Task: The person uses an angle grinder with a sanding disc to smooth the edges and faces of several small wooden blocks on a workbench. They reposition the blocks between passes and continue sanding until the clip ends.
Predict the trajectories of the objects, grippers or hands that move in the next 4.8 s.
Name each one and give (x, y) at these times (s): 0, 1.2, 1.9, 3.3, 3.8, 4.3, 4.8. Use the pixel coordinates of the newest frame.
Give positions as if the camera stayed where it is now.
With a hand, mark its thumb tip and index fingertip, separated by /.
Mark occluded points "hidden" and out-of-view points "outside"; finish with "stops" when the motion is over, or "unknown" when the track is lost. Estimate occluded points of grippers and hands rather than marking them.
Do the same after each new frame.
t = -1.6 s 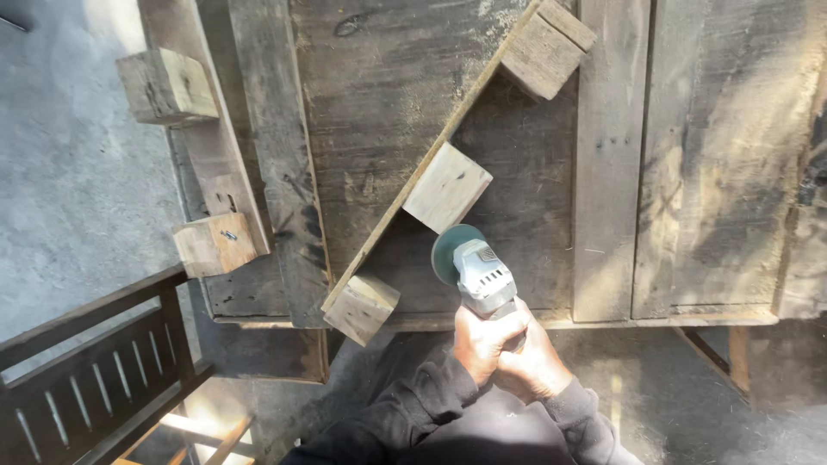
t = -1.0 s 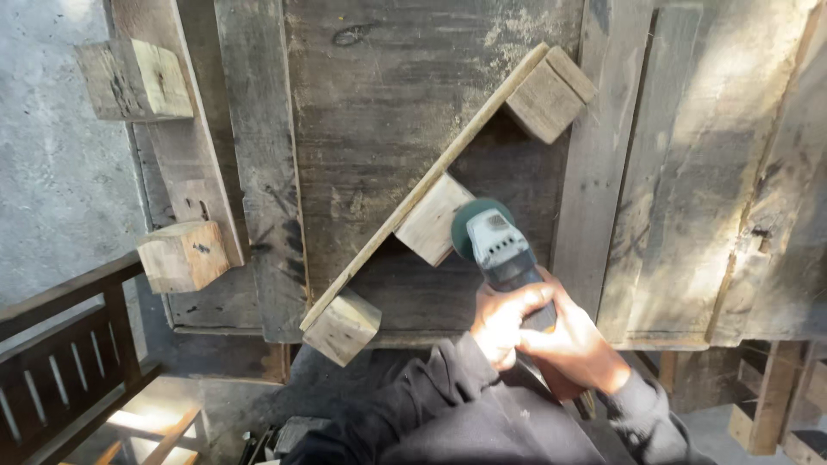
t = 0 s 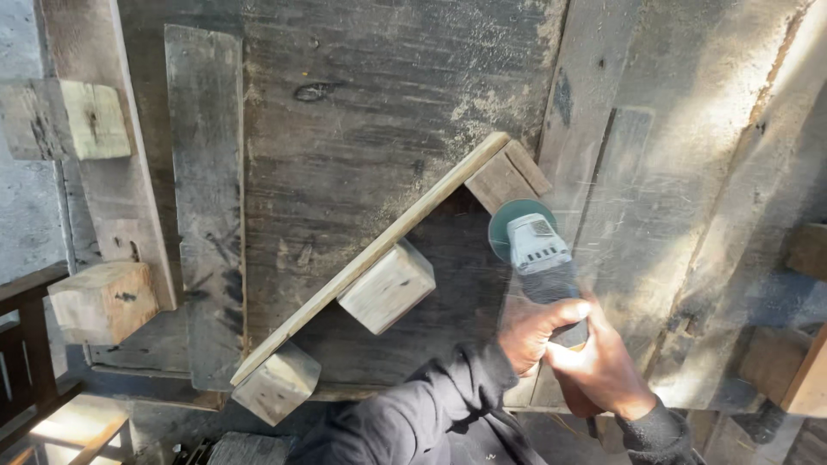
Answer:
angle grinder with green sanding disc: (550, 284) (547, 239) (571, 227) (568, 260) (562, 282) (571, 269) (576, 259)
left hand: (582, 306)/(575, 285) (581, 253)/(575, 240) (605, 239)/(604, 229) (603, 278)/(599, 265) (598, 300)/(591, 282) (608, 283)/(602, 269) (613, 277)/(611, 271)
right hand: (544, 346)/(564, 280) (554, 303)/(573, 229) (572, 291)/(582, 220) (568, 325)/(583, 250) (558, 339)/(581, 266) (569, 325)/(588, 254) (576, 323)/(589, 253)

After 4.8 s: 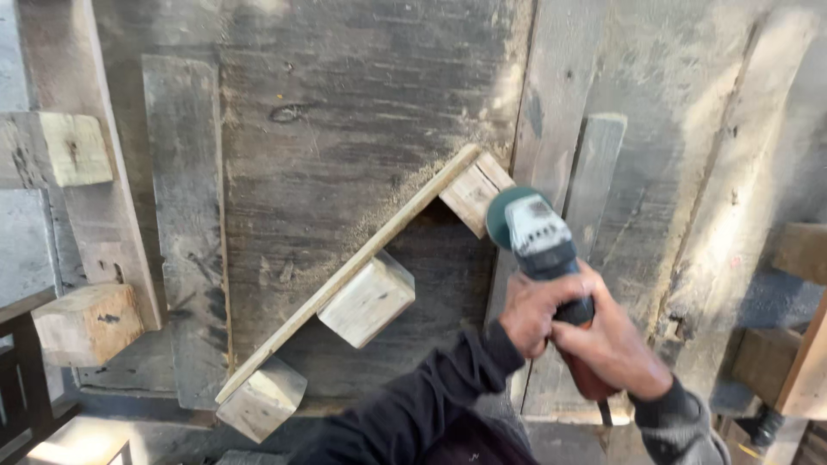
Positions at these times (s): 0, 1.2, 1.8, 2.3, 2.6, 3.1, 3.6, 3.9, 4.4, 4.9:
angle grinder with green sanding disc: (552, 267) (528, 272) (542, 274) (533, 256) (521, 262) (528, 300) (506, 276) (535, 315) (535, 239) (558, 269)
left hand: (586, 285)/(585, 278) (560, 288)/(557, 272) (573, 298)/(570, 283) (563, 273)/(558, 259) (550, 274)/(544, 263) (560, 316)/(550, 295) (532, 290)/(528, 277) (564, 333)/(562, 318) (565, 248)/(558, 233) (590, 286)/(585, 275)
right hand: (554, 331)/(567, 261) (529, 334)/(550, 261) (546, 341)/(568, 273) (535, 321)/(557, 245) (524, 324)/(544, 246) (531, 359)/(549, 285) (510, 340)/(525, 261) (532, 372)/(565, 302) (538, 304)/(557, 221) (561, 335)/(578, 261)

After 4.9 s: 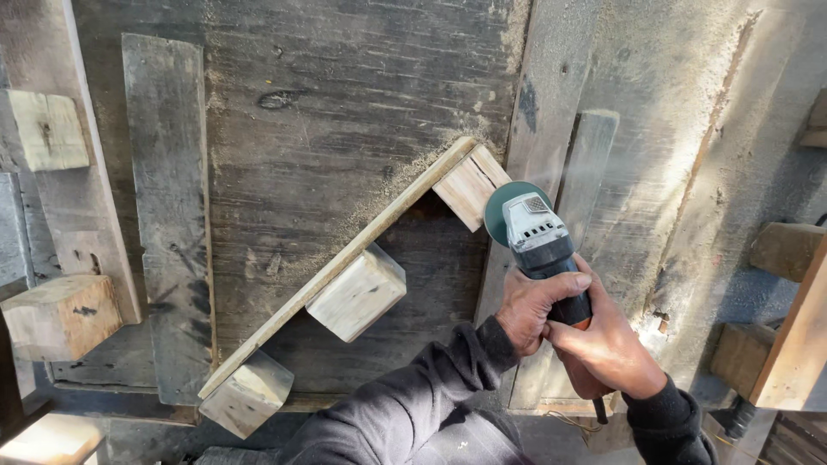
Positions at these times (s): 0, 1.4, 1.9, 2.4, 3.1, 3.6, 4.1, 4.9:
angle grinder with green sanding disc: (549, 264) (551, 282) (517, 281) (513, 279) (506, 293) (499, 266) (513, 300) (598, 391)
wooden plank with three attached blocks: (350, 285) (350, 285) (350, 285) (350, 285) (350, 285) (350, 285) (350, 285) (309, 228)
left hand: (581, 280)/(575, 270) (581, 305)/(579, 300) (548, 300)/(542, 285) (541, 302)/(536, 285) (536, 316)/(532, 304) (529, 284)/(524, 268) (540, 337)/(537, 308) (356, 221)/(282, 164)
right hand: (551, 328)/(568, 256) (544, 347)/(565, 282) (514, 340)/(534, 273) (505, 340)/(526, 271) (501, 355)/(524, 281) (501, 327)/(521, 252) (510, 364)/(523, 307) (569, 434)/(578, 400)

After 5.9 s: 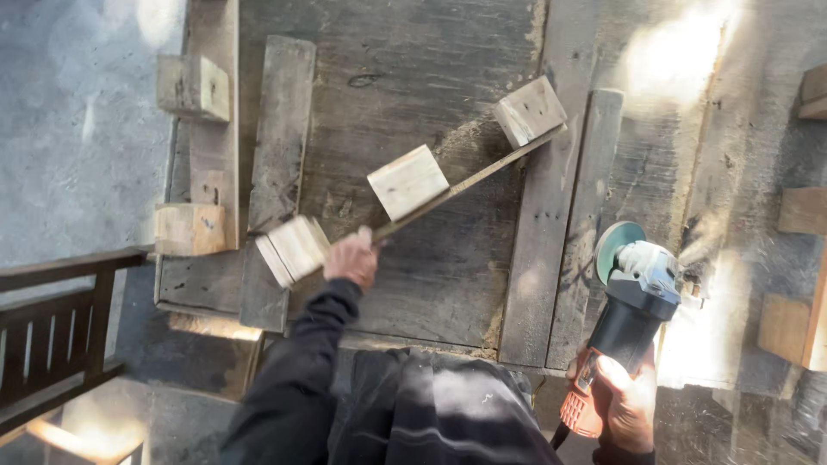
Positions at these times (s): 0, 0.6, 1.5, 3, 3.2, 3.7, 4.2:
angle grinder with green sanding disc: (631, 323) (576, 284) (464, 271) (552, 216) (564, 203) (539, 210) (465, 272)
wooden plank with three attached blocks: (413, 190) (401, 204) stops
left hand: (384, 236)/(367, 238) (399, 254)/(372, 241) (490, 277)/(489, 267) (581, 223)/(579, 221) (591, 210)/(587, 204) (569, 216)/(567, 213) (488, 273)/(485, 261)
right hand: (604, 359)/(610, 329) (563, 340)/(576, 302) (478, 316)/(476, 254) (554, 260)/(565, 207) (564, 250)/(571, 194) (543, 254)/(544, 201) (472, 314)/(470, 254)

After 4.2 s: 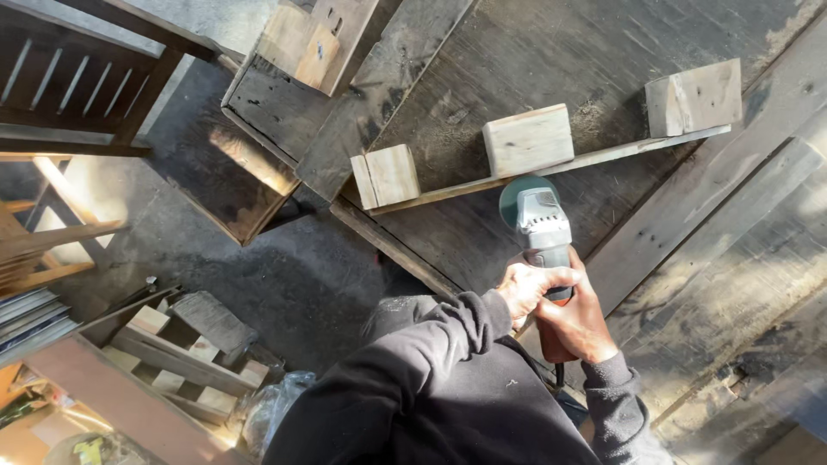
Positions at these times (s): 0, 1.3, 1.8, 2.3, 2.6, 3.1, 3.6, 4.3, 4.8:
angle grinder with green sanding disc: (548, 258) (432, 277) (555, 315) (609, 342) (601, 393) outside outside (409, 450) (396, 393)
wooden plank with three attached blocks: (531, 147) (531, 147) (531, 147) (544, 161) (549, 218) (542, 215) (510, 261) (511, 294) (511, 320)
left hand: (575, 272)/(573, 258) (448, 300)/(454, 289) (566, 347)/(568, 336) (577, 136)/(551, 64) (562, 227)/(570, 155) (535, 236)/(565, 167) (476, 255)/(545, 276) (448, 367)/(509, 386) (533, 415)/(514, 387)
right hand: (532, 301)/(561, 244) (411, 320)/(452, 267) (520, 343)/(557, 317) (589, 351)/(590, 333) (578, 403)/(566, 371) outside/(556, 453) outside (402, 454)/(413, 430) (388, 395)/(397, 379)

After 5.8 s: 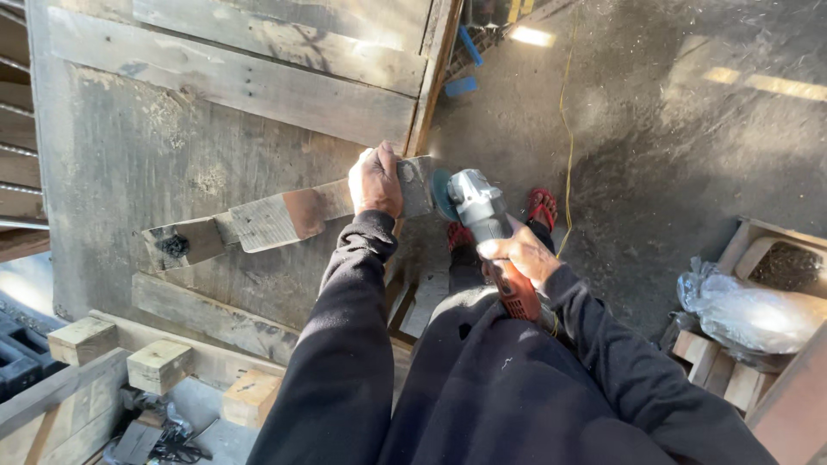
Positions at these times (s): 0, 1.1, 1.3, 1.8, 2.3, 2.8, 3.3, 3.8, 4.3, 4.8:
angle grinder with green sanding disc: (492, 238) (486, 208) (497, 211) (490, 200) (497, 221) (500, 222) (495, 237) (497, 231) (494, 224) (489, 212)
left hand: (388, 131)/(397, 153) (380, 126)/(386, 145) (379, 124)/(387, 144) (380, 119)/(388, 137) (385, 129)/(392, 138) (388, 129)/(395, 146) (389, 127)/(395, 143) (390, 131)/(393, 149) stops
right hand: (484, 247)/(478, 228) (476, 213)/(473, 221) (481, 216)/(481, 214) (482, 202)/(478, 208) (488, 217)/(480, 228) (492, 218)/(481, 231) (493, 244)/(484, 239) (486, 235)/(482, 229) (483, 224)/(480, 231) (484, 217)/(483, 225)

